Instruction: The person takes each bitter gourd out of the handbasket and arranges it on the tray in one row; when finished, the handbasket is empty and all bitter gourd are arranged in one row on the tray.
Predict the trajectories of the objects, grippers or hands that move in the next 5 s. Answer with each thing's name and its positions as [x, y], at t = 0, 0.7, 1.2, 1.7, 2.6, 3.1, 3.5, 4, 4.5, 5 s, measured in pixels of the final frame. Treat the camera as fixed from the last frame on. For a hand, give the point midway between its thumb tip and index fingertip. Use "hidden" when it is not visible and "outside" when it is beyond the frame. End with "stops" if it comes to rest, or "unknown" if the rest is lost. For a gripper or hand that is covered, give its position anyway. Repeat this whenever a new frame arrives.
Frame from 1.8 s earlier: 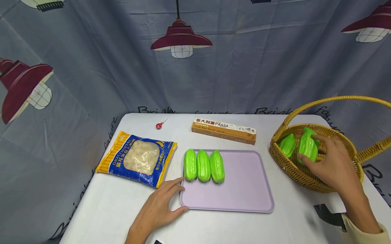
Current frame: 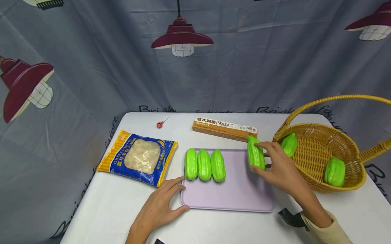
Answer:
green bitter gourd: [255, 154] [237, 163] [232, 165] stops
right hand: [258, 157] [239, 165] [234, 166] [234, 165] [265, 149] [288, 143] [293, 142] [296, 142] [294, 143] [298, 144]

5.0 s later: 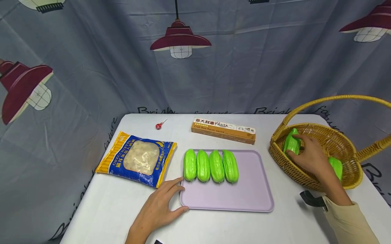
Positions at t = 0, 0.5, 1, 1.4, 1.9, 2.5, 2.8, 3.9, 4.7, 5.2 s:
green bitter gourd: [292, 142] [299, 143] [290, 149] [276, 155] [258, 162] [246, 166] stops
right hand: [296, 144] [303, 143] [295, 152] [280, 158] [262, 163] [248, 165] [247, 164] [276, 154] [314, 154] [327, 154]

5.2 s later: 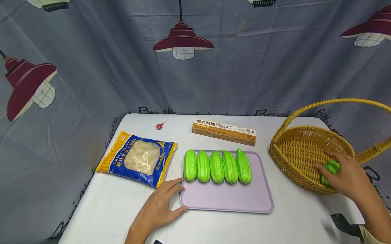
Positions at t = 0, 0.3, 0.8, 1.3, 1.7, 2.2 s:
green bitter gourd: [330, 171] [329, 170] [321, 167] [313, 162] [309, 157] hidden
right hand: [327, 156] [328, 157] [326, 162] [319, 160] [314, 156] unknown

